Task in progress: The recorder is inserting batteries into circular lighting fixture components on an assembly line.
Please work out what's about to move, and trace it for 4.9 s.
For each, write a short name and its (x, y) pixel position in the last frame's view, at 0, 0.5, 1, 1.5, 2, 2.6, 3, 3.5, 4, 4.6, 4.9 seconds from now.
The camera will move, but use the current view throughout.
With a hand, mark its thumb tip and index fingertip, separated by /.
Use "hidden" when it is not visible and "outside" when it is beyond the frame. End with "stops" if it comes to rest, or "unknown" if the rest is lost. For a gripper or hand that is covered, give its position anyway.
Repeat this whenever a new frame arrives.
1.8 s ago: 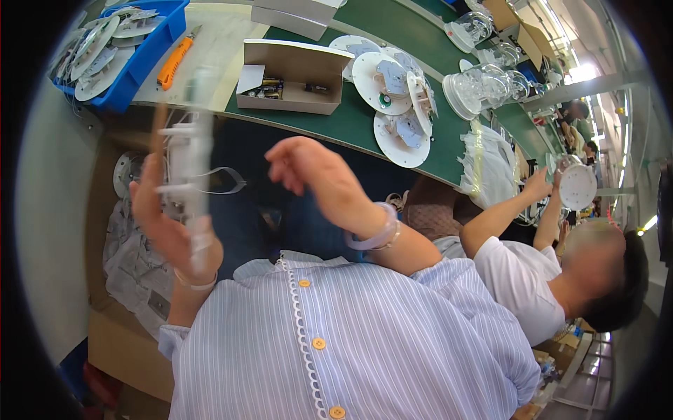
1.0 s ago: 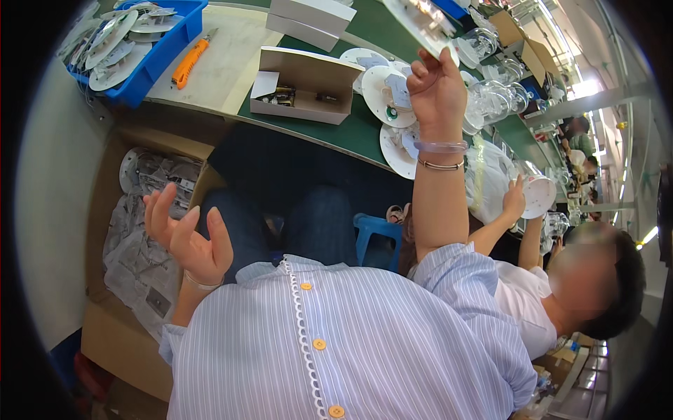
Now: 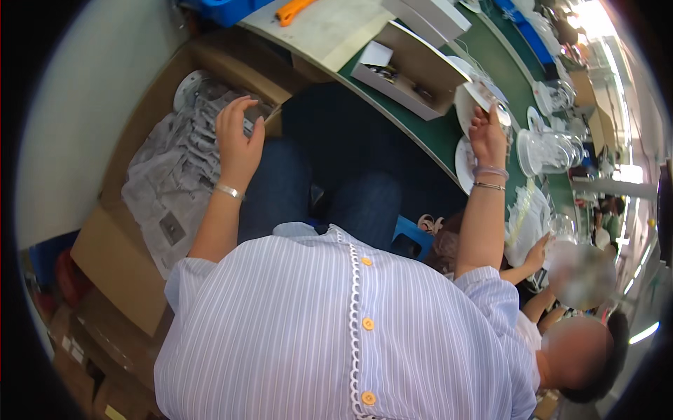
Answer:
white round lamp base: (190, 90) (190, 90) (194, 87) (175, 80) (284, 98) (377, 151) (365, 151) (337, 123) (344, 125) stops
gold and blue battery: hidden hidden hidden hidden hidden hidden hidden hidden (368, 123) (359, 138) (354, 135)
left hand: (259, 123)/(254, 105) (230, 133)/(224, 126) (190, 100)/(179, 91) (158, 82)/(157, 81) (215, 91)/(220, 90) (331, 177)/(345, 131) (336, 170)/(340, 133) (310, 127)/(319, 120) unknown
right hand: (495, 105)/(482, 108) (473, 136)/(459, 147) (415, 151)/(414, 163) (411, 147)/(409, 161) (353, 139)/(346, 122) (402, 144)/(390, 147) (401, 121)/(394, 138) (418, 82)/(417, 80) (376, 124)/(379, 114) (374, 128)/(382, 112) (367, 127)/(382, 107)

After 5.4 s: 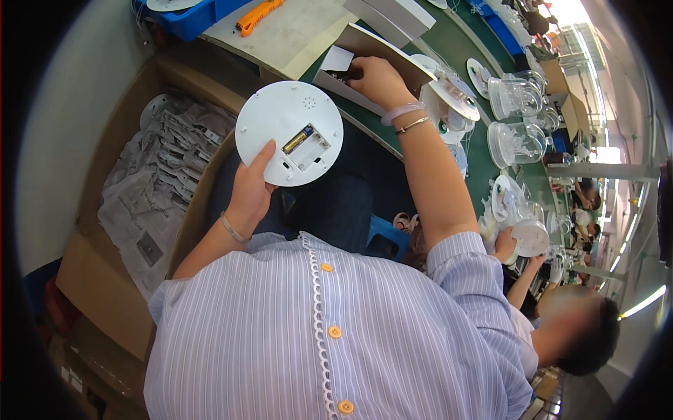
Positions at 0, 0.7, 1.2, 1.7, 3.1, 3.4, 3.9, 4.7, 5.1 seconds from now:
white round lamp base: (289, 133) (287, 128) (298, 127) (308, 125) (301, 121) (288, 120) (294, 119) (304, 118) (305, 120)
gold and blue battery: (298, 139) (295, 132) (308, 133) (324, 132) (298, 132) (288, 126) (297, 125) (312, 123) (313, 126)
gold and blue battery: (350, 73) (368, 69) (357, 114) (335, 135) (303, 144) (291, 138) (301, 136) (318, 135) (319, 136)
gold and blue battery: hidden hidden hidden hidden hidden (348, 74) (361, 85) (353, 123) (343, 144)
left hand: (270, 143)/(277, 133) (269, 137)/(275, 129) (278, 137)/(285, 128) (303, 148)/(309, 135) (289, 146)/(280, 116) (267, 136)/(267, 120) unknown
right hand: (350, 84)/(351, 71) (368, 74)/(372, 69) (366, 115)/(356, 105) (326, 134)/(341, 137) (365, 122)/(370, 104) (355, 75)/(352, 69) (370, 88)/(370, 78) (367, 122)/(352, 115) (349, 140)/(345, 132)

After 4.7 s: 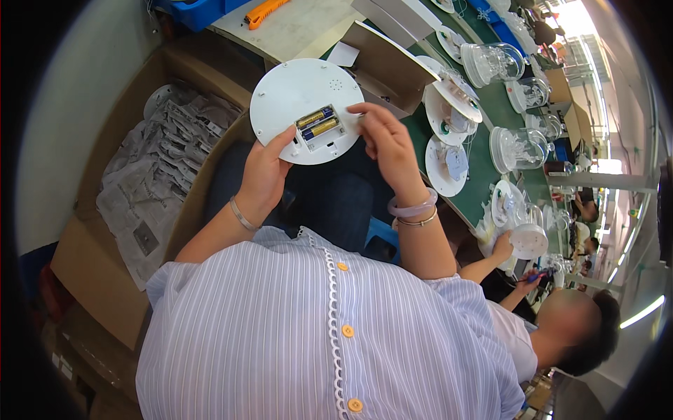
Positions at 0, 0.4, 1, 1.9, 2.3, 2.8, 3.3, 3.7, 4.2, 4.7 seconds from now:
white round lamp base: (307, 111) (308, 113) (311, 115) (316, 108) (280, 81) (163, 78) (109, 265) (116, 175) (348, 110) (511, 97)
gold and blue battery: (314, 117) (315, 119) (318, 119) (322, 116) (282, 87) (161, 95) (112, 308) (137, 185) hidden hidden
gold and blue battery: (320, 128) (321, 130) (322, 131) (327, 130) (292, 98) (182, 102) (126, 276) (159, 172) hidden hidden
gold and blue battery: (355, 118) (344, 138) (331, 139) (330, 142) (300, 110) (202, 110) (144, 246) (182, 161) hidden hidden
left hand: (289, 126)/(295, 112) (291, 128)/(297, 115) (293, 130)/(300, 117) (293, 128)/(299, 112) (247, 109)/(254, 94) (141, 150)/(138, 118) (142, 318)/(89, 306) (160, 235)/(115, 204) (296, 147)/(294, 128) (266, 147)/(249, 135)
right hand: (369, 117)/(355, 109) (351, 134)/(347, 125) (350, 128)/(371, 106) (345, 144)/(352, 112) (315, 189)/(307, 185) (317, 200)/(294, 197) (306, 239)/(271, 221) (312, 206)/(293, 161) (392, 147)/(365, 142) (513, 133)/(507, 129)

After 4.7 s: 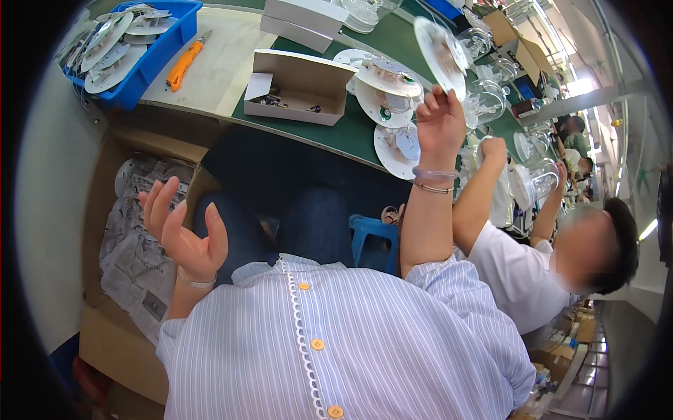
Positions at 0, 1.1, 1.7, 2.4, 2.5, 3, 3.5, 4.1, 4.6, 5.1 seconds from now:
white round lamp base: (440, 58) (428, 120) (420, 127) (420, 127) (420, 127) (420, 127) hidden hidden hidden hidden
sheet of grey packing paper: (137, 247) (137, 247) (137, 247) (134, 251) (136, 249) (134, 248) (136, 251) (117, 279) (121, 274) (142, 275)
left hand: (208, 205)/(183, 204) (183, 187)/(177, 175) (169, 229)/(162, 223) (190, 158)/(195, 162) (193, 157)/(195, 160) (187, 160)/(189, 160) (148, 290)/(149, 293) (152, 235)/(128, 219) (139, 244)/(139, 237) (168, 307)/(161, 305)
right hand: (454, 94)/(445, 92) (426, 130)/(419, 137) (283, 93)/(287, 91) (292, 95)/(295, 88) (293, 94)/(295, 88) (292, 92)/(294, 87) (292, 93)/(292, 86) (294, 90)/(296, 84) stops

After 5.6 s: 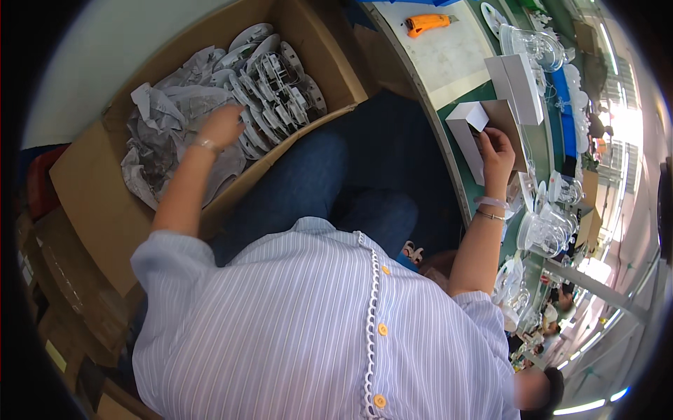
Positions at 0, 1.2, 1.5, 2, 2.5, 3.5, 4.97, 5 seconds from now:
white round lamp base: hidden (288, 82) (228, 123) (234, 123) stops
white round lamp base: hidden hidden hidden (203, 82) (443, 167) (429, 185) stops
gold and blue battery: hidden (487, 183) (486, 181) (500, 220) (489, 216) (458, 207) (427, 198) (427, 196)
left hand: (240, 126)/(239, 113) (252, 82)/(248, 77) (210, 113)/(201, 118) (165, 72)/(163, 88) (395, 136)/(389, 147) (415, 168)/(414, 168) stops
right hand: (483, 133)/(484, 131) (498, 189)/(499, 187) (501, 188)/(498, 185) (519, 212)/(507, 212) (471, 208)/(460, 199) (460, 215)/(460, 206) (443, 203)/(459, 188) (445, 200)/(464, 186)

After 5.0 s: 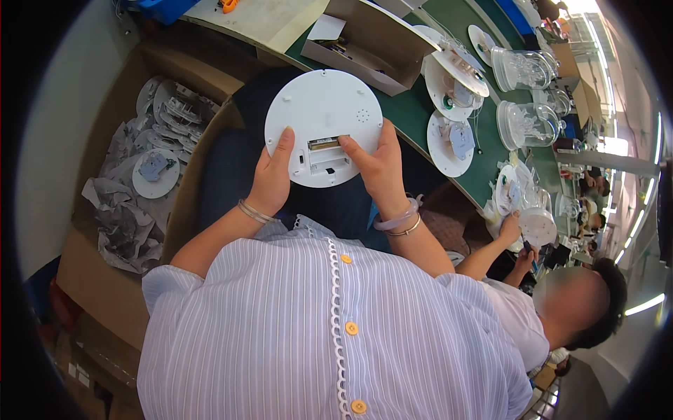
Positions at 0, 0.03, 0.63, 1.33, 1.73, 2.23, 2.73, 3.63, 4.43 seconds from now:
white round lamp base: (324, 128) (321, 126) (293, 124) (288, 122) (287, 119) (285, 114) (290, 111) (286, 108) (265, 104)
gold and blue battery: (325, 143) (322, 140) (297, 134) (294, 132) (294, 129) (293, 124) (300, 120) (291, 119) (273, 108)
gold and blue battery: hidden hidden hidden hidden (324, 37) (313, 114) (302, 130) (299, 128) (278, 118)
left hand: (284, 129)/(300, 125) (280, 126)/(297, 122) (256, 130)/(271, 122) (252, 130)/(267, 122) unknown
right hand: (343, 138)/(364, 112) (343, 133)/(367, 107) (334, 49)/(338, 39) (310, 33)/(312, 27) (328, 42)/(322, 33) (323, 119)/(316, 99) (314, 146)/(301, 128) (329, 118)/(331, 94) (347, 43)/(349, 35)

